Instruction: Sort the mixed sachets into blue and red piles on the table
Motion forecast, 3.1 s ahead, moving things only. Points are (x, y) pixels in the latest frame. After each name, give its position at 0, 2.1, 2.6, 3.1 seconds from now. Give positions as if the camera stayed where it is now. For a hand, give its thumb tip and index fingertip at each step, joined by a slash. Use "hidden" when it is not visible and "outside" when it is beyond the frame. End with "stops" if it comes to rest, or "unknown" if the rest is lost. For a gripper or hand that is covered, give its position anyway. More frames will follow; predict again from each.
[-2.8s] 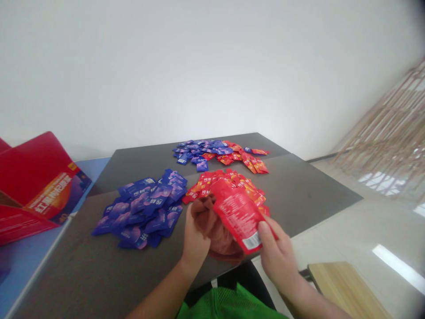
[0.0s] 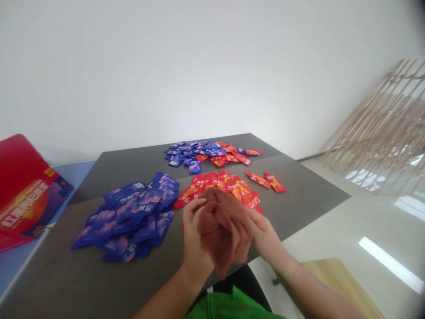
brown cloth: (223, 229) (190, 239) (204, 241) (190, 230)
red sachet: (258, 180) (248, 183) (227, 226) (256, 173)
left hand: (212, 220)/(209, 209) (186, 220)/(180, 212) (211, 229)/(209, 219) (187, 222)/(174, 209)
right hand: (240, 212)/(233, 208) (253, 186)/(250, 191) (236, 226)/(235, 246) (260, 180)/(258, 177)

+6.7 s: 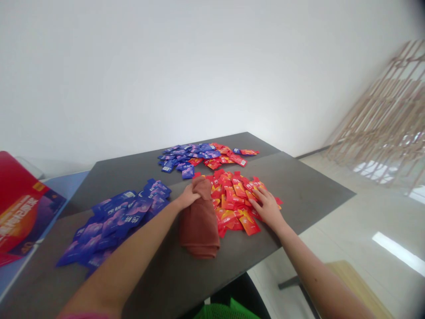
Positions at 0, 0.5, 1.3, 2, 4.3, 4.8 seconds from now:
brown cloth: (200, 222) (213, 218) (198, 230) hidden (175, 250) (162, 253)
pile of red sachets: (234, 199) (246, 201) (242, 201) (245, 197) stops
blue sachet: (188, 172) (188, 172) (188, 172) (188, 172) hidden (167, 201)
left hand: (204, 192)/(204, 180) (228, 196)/(229, 185) (204, 225)/(199, 213) unknown
right hand: (251, 199)/(252, 191) (260, 196)/(260, 188) (263, 209)/(263, 196) (247, 230)/(246, 212) (186, 182)/(189, 177) (174, 200)/(172, 206)

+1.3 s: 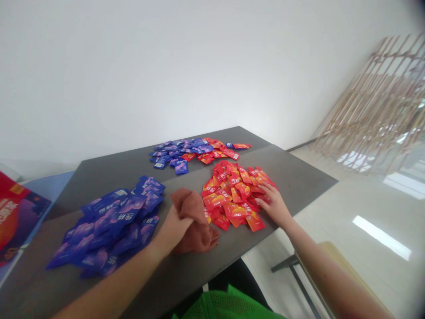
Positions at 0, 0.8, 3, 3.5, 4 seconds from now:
brown cloth: (194, 222) hidden (172, 243) (159, 246) (169, 266)
blue sachet: (181, 167) (181, 167) hidden (163, 195) (146, 230)
right hand: (255, 200)/(256, 188) (241, 220)/(240, 204) (180, 178)/(182, 173) (168, 195)/(167, 201) (158, 223)/(161, 232)

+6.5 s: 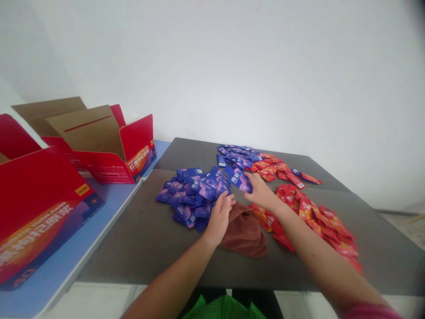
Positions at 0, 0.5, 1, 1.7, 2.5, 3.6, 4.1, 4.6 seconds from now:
brown cloth: (244, 230) (234, 224) (226, 235) (245, 252) (245, 252) hidden (251, 217) (264, 224)
blue sachet: (240, 180) (218, 216) (196, 194) (171, 170) hidden hidden hidden hidden
left hand: (229, 198)/(231, 192) (204, 199)/(218, 197) unknown
right hand: (244, 193)/(242, 175) (239, 240)/(235, 222) (229, 255)/(224, 237) (247, 244)/(247, 234) (251, 246)/(251, 238) unknown

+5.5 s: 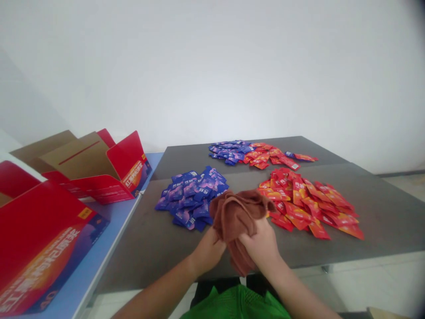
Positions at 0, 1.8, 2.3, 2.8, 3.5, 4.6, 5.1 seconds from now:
brown cloth: (239, 220) hidden (259, 234) (259, 239) (250, 249) (266, 230) (269, 230)
blue sachet: hidden hidden hidden hidden hidden (239, 176) (239, 164)

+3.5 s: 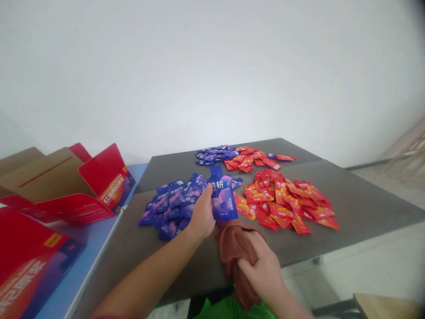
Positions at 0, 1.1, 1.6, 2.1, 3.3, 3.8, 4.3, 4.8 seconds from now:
brown cloth: (238, 255) (253, 233) (256, 233) (235, 238) (247, 237) (253, 233) (234, 260) (237, 254)
blue sachet: hidden (226, 181) (224, 170) hidden hidden hidden hidden hidden
blue sachet: (236, 183) (236, 183) (236, 183) (236, 183) (236, 183) (233, 181) (228, 193) (199, 190)
right hand: (244, 252)/(238, 234) (257, 232)/(261, 224) (261, 230)/(266, 219) (231, 243)/(225, 229) (252, 233)/(253, 224) (257, 226)/(260, 215) (233, 242)/(233, 232) (244, 238)/(239, 233)

